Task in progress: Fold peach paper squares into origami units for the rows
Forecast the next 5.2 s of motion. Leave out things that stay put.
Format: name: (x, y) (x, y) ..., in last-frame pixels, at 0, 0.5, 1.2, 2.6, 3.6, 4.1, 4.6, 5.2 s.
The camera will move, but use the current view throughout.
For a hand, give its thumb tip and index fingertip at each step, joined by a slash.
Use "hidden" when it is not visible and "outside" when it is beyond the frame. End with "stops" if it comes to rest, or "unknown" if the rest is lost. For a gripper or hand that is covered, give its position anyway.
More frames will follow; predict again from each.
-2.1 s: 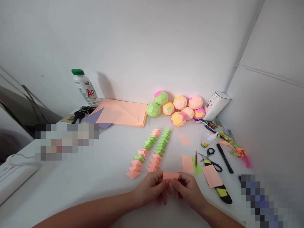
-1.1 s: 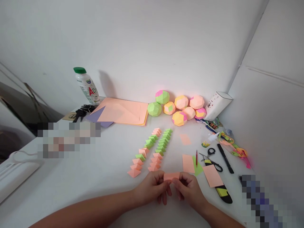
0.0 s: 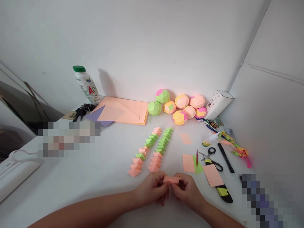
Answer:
peach origami paper: (171, 180) (170, 175) (177, 174) (175, 181) (172, 184) stops
left hand: (173, 183)/(166, 188) (173, 178)/(167, 187) (172, 178)/(166, 182) (173, 186)/(172, 187) (171, 187)/(176, 174) (173, 186)/(176, 194) (175, 187)/(168, 197) (172, 183)/(172, 192)
right hand: (170, 185)/(175, 188) (175, 181)/(179, 184) (176, 178)/(178, 182) (175, 182)/(177, 187) (173, 182)/(174, 191) (174, 181)/(177, 182) (174, 182)/(175, 182) (177, 178)/(178, 182)

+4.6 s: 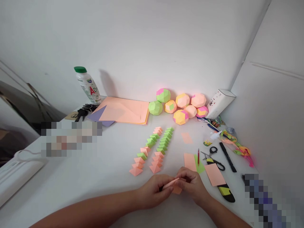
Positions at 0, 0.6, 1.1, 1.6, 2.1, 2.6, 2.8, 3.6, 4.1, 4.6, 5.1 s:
peach origami paper: (175, 185) (175, 183) (175, 181) (174, 184) (175, 187) (175, 188) (174, 188) (176, 193) (174, 187) (174, 182) (175, 183)
left hand: (176, 186)/(170, 196) (174, 182)/(173, 190) (175, 183)/(174, 180) (174, 179)/(173, 181) (174, 178)/(171, 181) (170, 173)/(165, 180) (168, 170)/(164, 177) (173, 181)/(168, 183) (171, 179)/(164, 181) (167, 167)/(163, 176) (169, 171)/(164, 176)
right hand: (176, 181)/(176, 181) (178, 177)/(179, 181) (176, 178)/(175, 184) (175, 180)/(170, 178) (175, 180)/(170, 181) (174, 180)/(171, 186) (174, 180)/(171, 185) (173, 183)/(174, 187) (178, 181)/(182, 182) (178, 177)/(180, 183) (178, 177)/(179, 183)

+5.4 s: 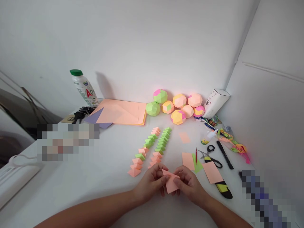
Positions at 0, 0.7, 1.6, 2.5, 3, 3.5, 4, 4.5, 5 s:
peach origami paper: (171, 181) (170, 189) stops
left hand: (170, 174)/(167, 173) (169, 181)/(167, 183) (173, 183)/(174, 189) (172, 184)/(170, 195) (172, 183)/(177, 189) (172, 183)/(175, 192) (172, 181)/(171, 191) (171, 180)/(167, 186) (170, 180)/(168, 189)
right hand: (175, 178)/(175, 178) (171, 185)/(172, 182) (174, 181)/(179, 185) (173, 182)/(172, 183) (173, 182)/(175, 182) (174, 180)/(176, 181) (179, 172)/(178, 182) (174, 178)/(172, 182) (174, 177)/(173, 182)

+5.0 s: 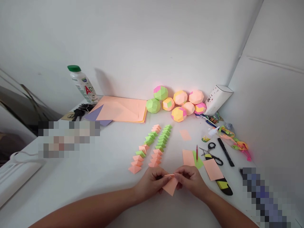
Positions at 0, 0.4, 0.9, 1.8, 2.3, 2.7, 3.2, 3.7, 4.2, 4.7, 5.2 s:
peach origami paper: (171, 184) (170, 184) (171, 188) (170, 180) (172, 183) (172, 184) (175, 173) (174, 177) (171, 176) (171, 174) (171, 173)
left hand: (171, 176)/(169, 186) (169, 174)/(164, 183) (170, 179)/(164, 181) (169, 172)/(164, 175) (169, 178)/(165, 179) (169, 177)/(164, 179) (173, 180)/(165, 181) (172, 174)/(167, 174) (170, 174)/(168, 166) (172, 177)/(172, 172) (167, 172)/(169, 169)
right hand: (175, 174)/(173, 179) (174, 176)/(173, 181) (172, 178)/(172, 184) (180, 168)/(182, 172) (174, 176)/(174, 175) (179, 173)/(182, 176) (177, 170)/(179, 176) (176, 171)/(180, 176) (174, 174)/(178, 177) (176, 170)/(179, 175) (176, 179)/(176, 179)

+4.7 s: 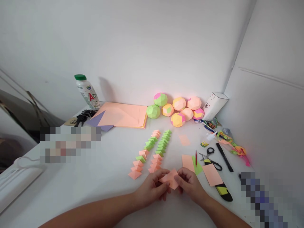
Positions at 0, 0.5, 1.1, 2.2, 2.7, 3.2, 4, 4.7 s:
left hand: (172, 182)/(172, 177) (167, 177)/(168, 174) (169, 179)/(170, 168) (173, 181)/(168, 186) (173, 181)/(169, 188) (174, 181)/(170, 190) (173, 179)/(168, 194) (173, 186)/(169, 194)
right hand: (175, 175)/(179, 181) (176, 183)/(175, 184) (172, 183)/(170, 188) (175, 179)/(173, 180) (177, 179)/(174, 182) (176, 179)/(174, 182) (175, 179)/(175, 171) (170, 186)/(173, 188)

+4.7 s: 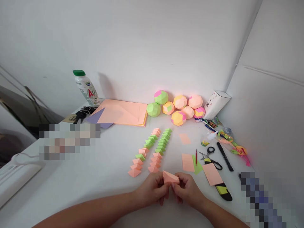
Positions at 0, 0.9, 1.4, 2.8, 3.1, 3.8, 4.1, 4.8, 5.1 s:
peach origami paper: (171, 178) (170, 177) (168, 174) (174, 180) (174, 180) (174, 189) (172, 184) (173, 183) (172, 181)
left hand: (173, 185)/(169, 193) (174, 184)/(170, 192) (172, 179)/(166, 189) (171, 179)/(176, 174) (173, 186)/(171, 186) (170, 187)/(178, 175) (171, 187)/(178, 174) (170, 184)/(174, 174) (169, 181)/(174, 172)
right hand: (170, 185)/(173, 187) (170, 183)/(174, 186) (176, 174)/(178, 177) (181, 180)/(171, 172) (175, 179)/(175, 186) (172, 184)/(181, 189) (172, 184)/(174, 189) (173, 181)/(181, 186) (173, 178)/(179, 187)

